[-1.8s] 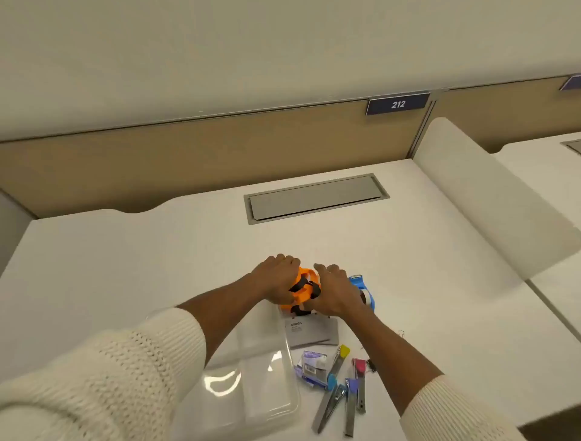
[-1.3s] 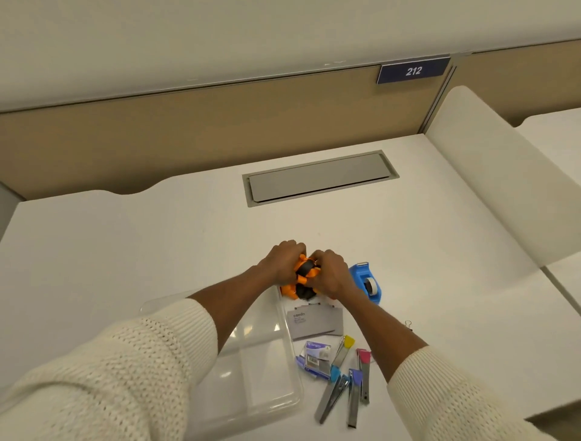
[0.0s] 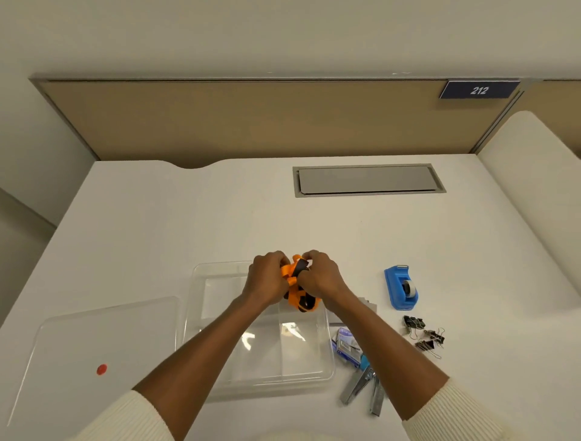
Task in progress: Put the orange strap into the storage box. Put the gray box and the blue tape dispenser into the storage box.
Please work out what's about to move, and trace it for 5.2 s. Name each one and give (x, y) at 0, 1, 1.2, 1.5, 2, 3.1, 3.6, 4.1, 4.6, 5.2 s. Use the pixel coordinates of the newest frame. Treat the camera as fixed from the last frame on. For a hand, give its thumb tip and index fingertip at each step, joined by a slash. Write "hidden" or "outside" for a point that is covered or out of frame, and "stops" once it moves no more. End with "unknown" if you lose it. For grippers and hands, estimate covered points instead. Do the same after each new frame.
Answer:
flat gray box: (365, 307) (365, 307) (365, 307) (365, 307) (365, 307) (364, 314) (372, 294) (286, 270) (263, 293) (270, 291)
blue tape dispenser: (401, 287) (401, 287) (401, 287) (401, 287) (401, 287) (399, 286) (400, 282) (357, 296) (305, 347) (299, 344)
left hand: (289, 278)/(289, 268) (304, 294)/(302, 280) (299, 293)/(296, 289) (284, 293)/(288, 289) (295, 294)/(297, 286) (352, 325)/(360, 298) (367, 308)/(359, 284) (292, 256)/(278, 260) (276, 283)/(249, 278) (262, 299)/(257, 290)
right hand: (303, 271)/(304, 260) (326, 279)/(319, 273) (318, 294)/(305, 292) (318, 297)/(310, 296) (304, 293)/(306, 300) (390, 299)/(416, 276) (395, 292)/(414, 279) (354, 305)/(370, 282) (293, 355)/(312, 331) (292, 363)/(301, 336)

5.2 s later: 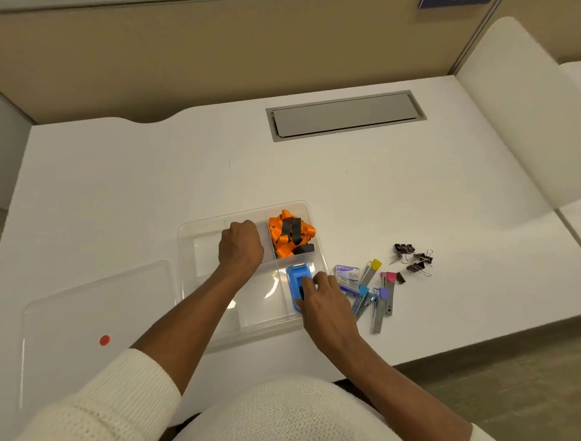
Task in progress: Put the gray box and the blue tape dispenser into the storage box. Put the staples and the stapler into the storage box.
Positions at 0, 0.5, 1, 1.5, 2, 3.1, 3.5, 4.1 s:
purple and white staple box: (347, 274) (347, 274) (350, 275) (354, 275) (356, 242) (273, 304) (270, 308) hidden
small purple stapler pack: (350, 290) (350, 290) (341, 286) (389, 286) (378, 279) (313, 288) (308, 283) (300, 289)
left hand: (256, 249)/(249, 241) (305, 238)/(300, 236) (352, 263)/(357, 251) (344, 288)/(352, 266) (366, 249)/(354, 237) (274, 311)/(275, 292) (265, 309)/(264, 306) (260, 315)/(257, 304)
right hand: (296, 301)/(301, 277) (357, 293)/(355, 277) (342, 294)/(353, 280) (385, 291)/(399, 281) (371, 282)/(386, 272) (307, 293)/(321, 275) (302, 288)/(316, 270) (294, 297)/(308, 278)

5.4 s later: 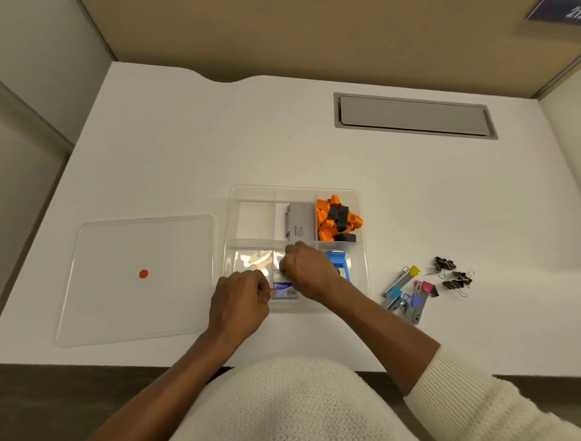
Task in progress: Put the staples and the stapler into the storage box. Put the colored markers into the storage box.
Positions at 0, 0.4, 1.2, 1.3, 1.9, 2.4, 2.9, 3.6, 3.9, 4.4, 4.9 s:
yellow and blue capped markers: (399, 286) (399, 286) (424, 276) (423, 276) (427, 276) (396, 269) (248, 267) (246, 258) (245, 254) (244, 249) (238, 256)
purple and pink capped markers: (418, 301) (418, 301) (421, 304) (423, 303) (430, 300) (430, 303) (376, 276) (324, 291) (314, 286) (295, 275) (258, 255)
left hand: (271, 287)/(266, 294) (305, 288)/(292, 280) (398, 305)/(400, 271) (399, 308)/(401, 273) (409, 299)/(401, 275) (395, 283)/(374, 267) (256, 273)/(236, 267) (249, 274)/(246, 265) (254, 257)/(247, 258) (252, 266)/(215, 238) (246, 265)/(222, 260)
right hand: (282, 280)/(282, 264) (341, 264)/(340, 257) (406, 309)/(432, 279) (409, 310)/(430, 280) (415, 311)/(441, 288) (420, 304)/(446, 287) (362, 279)/(392, 252) (313, 294)/(339, 266) (304, 289)/(328, 260) (286, 278)/(308, 249) (242, 263)/(267, 237)

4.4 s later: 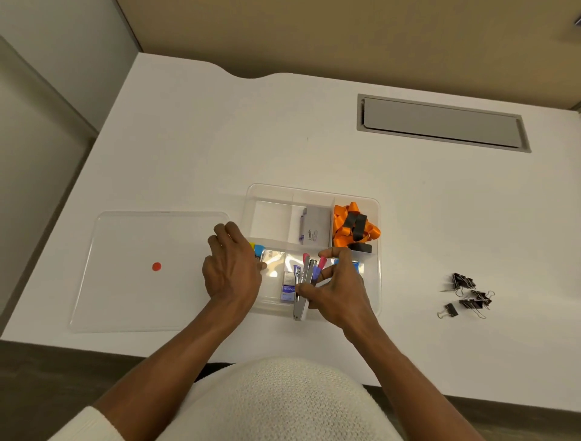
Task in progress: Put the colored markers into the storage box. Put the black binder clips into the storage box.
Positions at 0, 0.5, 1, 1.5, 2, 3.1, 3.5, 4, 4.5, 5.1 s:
yellow and blue capped markers: (257, 251) (251, 258) (250, 262) (253, 267) stops
purple and pink capped markers: (307, 282) (272, 258) (262, 260) (269, 270) (269, 270) (267, 269) (270, 269) stops
bunch of black binder clips: (463, 282) (463, 282) (463, 282) (463, 282) (463, 282) (463, 282) (463, 282) (463, 282) (466, 296) (452, 288)
left hand: (263, 268)/(229, 238) (258, 266)/(233, 260) (253, 267)/(234, 262) (253, 273)/(237, 261) (253, 271)/(237, 262) (253, 271)/(230, 258) (321, 271)/(302, 239) (441, 295)/(456, 280) (462, 293)/(476, 287) (449, 288)/(461, 289)
right hand: (297, 285)/(321, 256) (254, 266)/(281, 241) (258, 267)/(274, 245) (267, 272)/(277, 254) (270, 278)/(275, 258) (270, 293)/(267, 256) (391, 288)/(408, 274) (443, 317)/(508, 302) (453, 304)/(481, 295) (467, 309)/(465, 298)

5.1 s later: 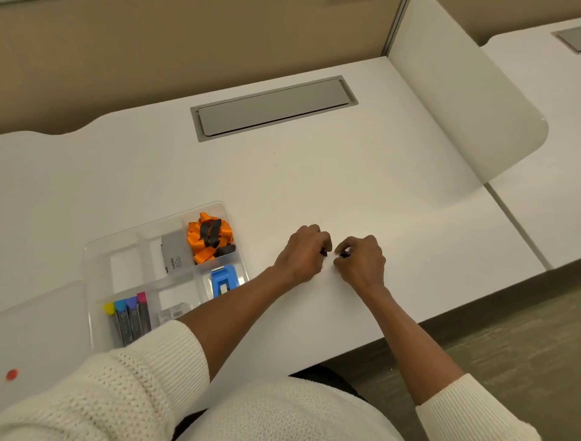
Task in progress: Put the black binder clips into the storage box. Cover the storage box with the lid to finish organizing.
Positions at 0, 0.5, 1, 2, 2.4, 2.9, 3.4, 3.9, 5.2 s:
bunch of black binder clips: (323, 251) (313, 257) (305, 261) (243, 258) (144, 257) (105, 261) (120, 261) stops
bunch of black binder clips: (345, 254) (349, 263) (335, 263) (322, 268) (219, 235) (128, 254) (137, 254) stops
clear lid with red dot: (27, 355) (27, 355) (27, 355) (27, 355) (27, 355) (27, 355) (27, 355) (27, 355) (17, 329)
left hand: (317, 253)/(327, 249) (306, 259)/(316, 255) (298, 265)/(307, 258) (235, 263)/(239, 254) (132, 264)/(132, 254) (88, 263)/(88, 258) (81, 258)/(88, 254) outside outside
right hand: (342, 264)/(336, 255) (339, 277)/(337, 261) (335, 275)/(329, 265) (319, 280)/(314, 272) (200, 253)/(196, 242) (98, 268)/(108, 255) (110, 251)/(103, 240) (19, 342)/(33, 312) outside/(30, 279)

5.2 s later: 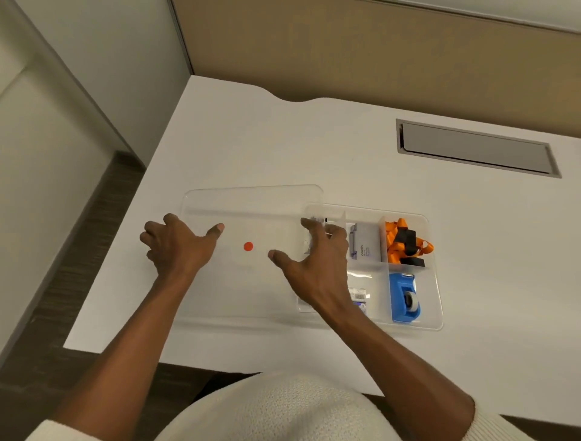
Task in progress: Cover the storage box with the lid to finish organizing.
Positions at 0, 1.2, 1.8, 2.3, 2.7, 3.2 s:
clear lid with red dot: (248, 246) (367, 255) (368, 261) stops
left hand: (224, 228)/(178, 226) (338, 250)/(303, 225) (339, 261)/(302, 234) (338, 259)/(301, 229) (335, 259)/(302, 228) (349, 255)/(320, 211)
right hand: (274, 250)/(306, 218) (397, 270)/(420, 244) (399, 280)/(420, 253) (400, 280)/(424, 255) (399, 281)/(425, 256) (393, 259)/(423, 228)

